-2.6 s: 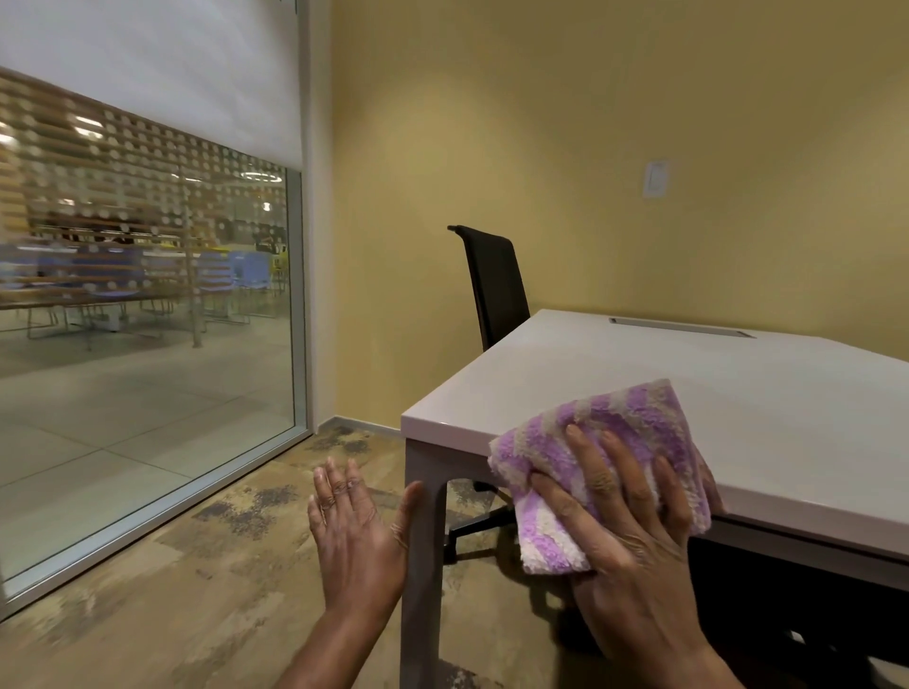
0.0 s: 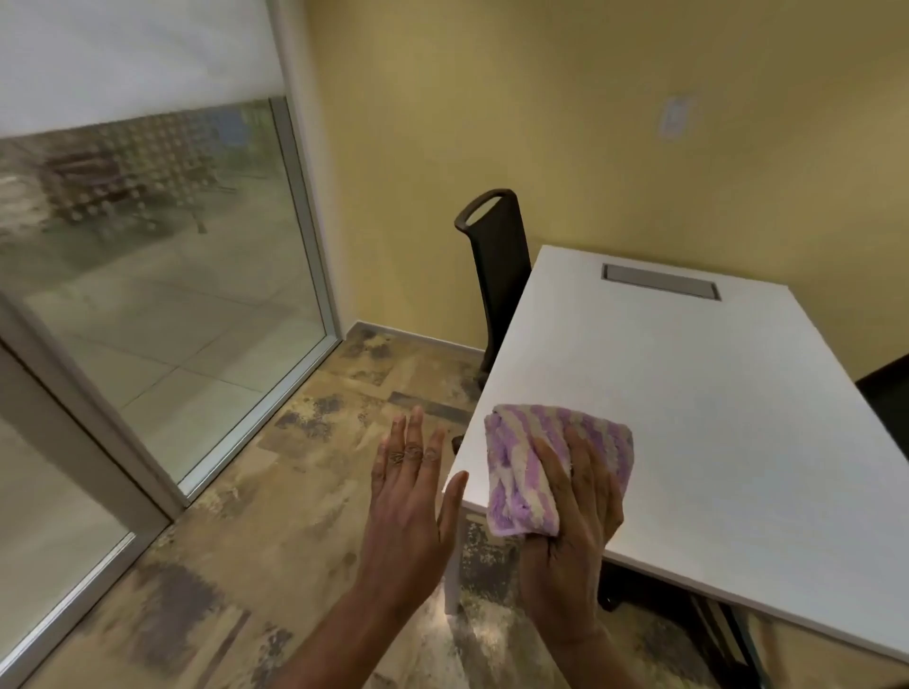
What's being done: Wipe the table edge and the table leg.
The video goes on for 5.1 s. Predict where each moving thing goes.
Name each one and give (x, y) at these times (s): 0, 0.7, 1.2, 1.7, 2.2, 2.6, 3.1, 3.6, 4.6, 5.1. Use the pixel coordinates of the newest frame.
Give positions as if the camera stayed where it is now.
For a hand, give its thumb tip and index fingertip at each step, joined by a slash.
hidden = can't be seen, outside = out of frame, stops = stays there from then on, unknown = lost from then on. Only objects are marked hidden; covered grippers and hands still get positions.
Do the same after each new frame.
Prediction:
purple and white striped cloth: hidden (544, 449) (522, 375) (468, 327) (480, 329) (507, 336) (456, 321) (405, 345) (434, 422) (452, 406)

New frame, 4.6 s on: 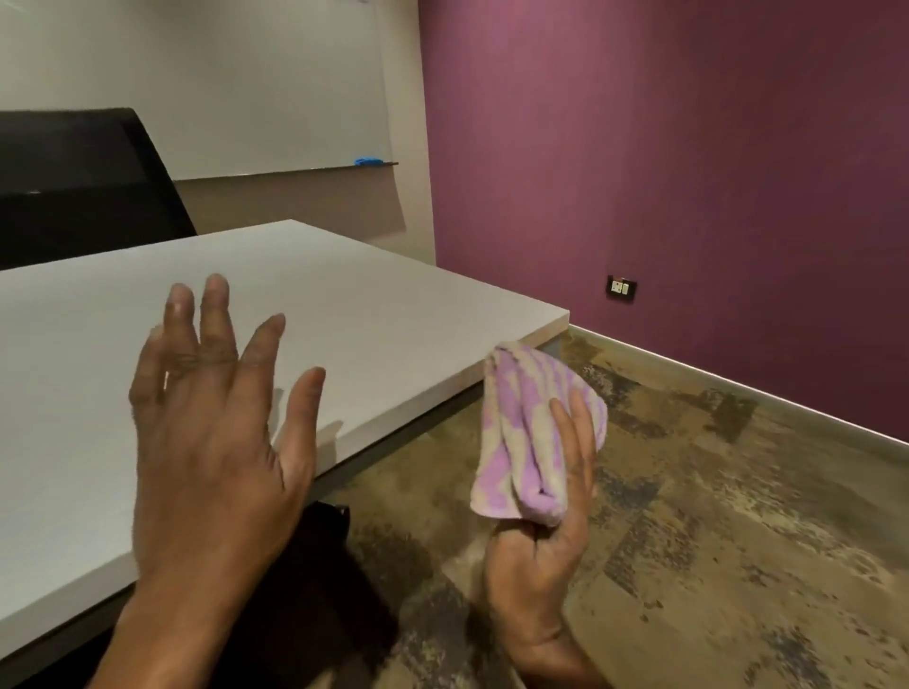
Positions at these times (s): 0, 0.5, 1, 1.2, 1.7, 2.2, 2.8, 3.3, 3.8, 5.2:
purple and white striped cloth: (535, 430) (460, 457) (374, 488) (371, 484) (396, 454) (456, 412) (528, 361) (557, 319) (563, 309) (395, 430)
left hand: (311, 376)/(272, 317) (278, 415)/(268, 339) (223, 425)/(166, 330) (251, 424)/(178, 320) (312, 438)/(231, 333) (322, 438)/(242, 336) (323, 434)/(249, 339) (325, 437)/(250, 341) (327, 438)/(253, 342) (280, 436)/(252, 337)

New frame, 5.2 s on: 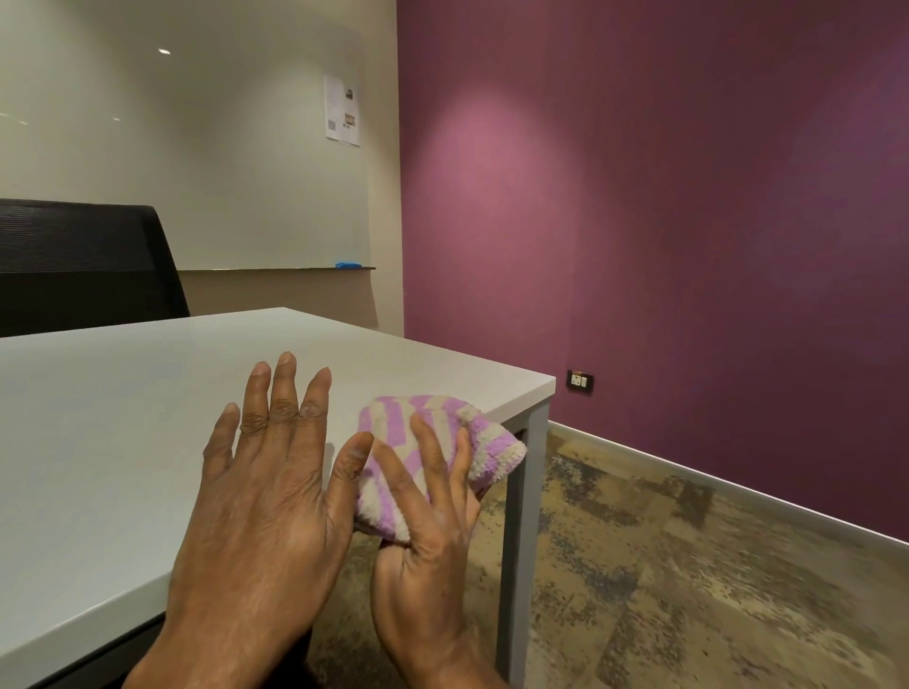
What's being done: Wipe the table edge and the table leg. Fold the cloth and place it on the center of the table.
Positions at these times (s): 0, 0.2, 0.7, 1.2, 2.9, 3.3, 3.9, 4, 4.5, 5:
purple and white striped cloth: (430, 459) (430, 461) (488, 424) (487, 434) (574, 367) (558, 277) (604, 66) (599, 72) (522, 111) (473, 144)
left hand: (359, 440)/(323, 369) (363, 440)/(324, 371) (368, 449)/(330, 386) (364, 447)/(325, 387) (565, 348)/(547, 352) (544, 247)/(531, 278) (569, 50)/(559, 90) (572, 22)/(561, 67) (498, 42)/(496, 89) (439, 83)/(441, 121)
right hand: (408, 537)/(383, 428) (409, 507)/(395, 429) (474, 473)/(480, 389) (476, 507)/(482, 411) unknown

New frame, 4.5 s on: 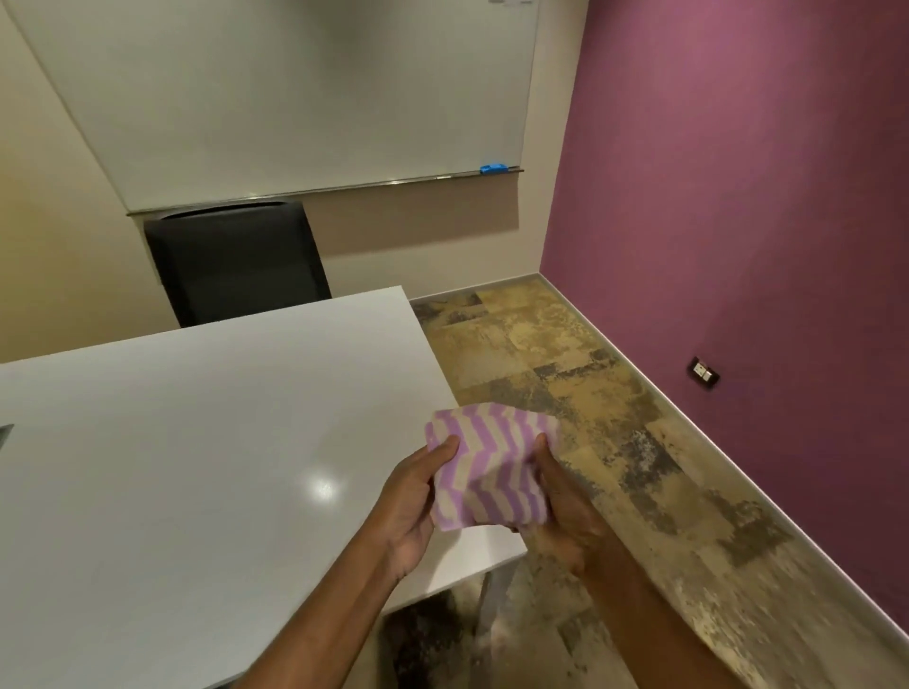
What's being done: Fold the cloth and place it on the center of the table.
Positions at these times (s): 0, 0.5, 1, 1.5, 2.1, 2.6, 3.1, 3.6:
purple and white striped cloth: (490, 466) (473, 421) (483, 382) (414, 375) (313, 355) (228, 346) (153, 401) (106, 440)
left hand: (462, 441)/(472, 441) (439, 391)/(448, 397) (452, 372)/(452, 384) (423, 380)/(400, 392) (324, 366)/(302, 380) (251, 361)/(228, 358) (168, 415)/(132, 429) (116, 454)/(85, 474)
right hand: (528, 435)/(502, 447) (490, 405)/(474, 420) (493, 368)/(481, 369) (420, 357)/(408, 354) (326, 337)/(303, 327) (242, 335)/(230, 333) (170, 384)/(158, 383) (124, 418)/(116, 419)

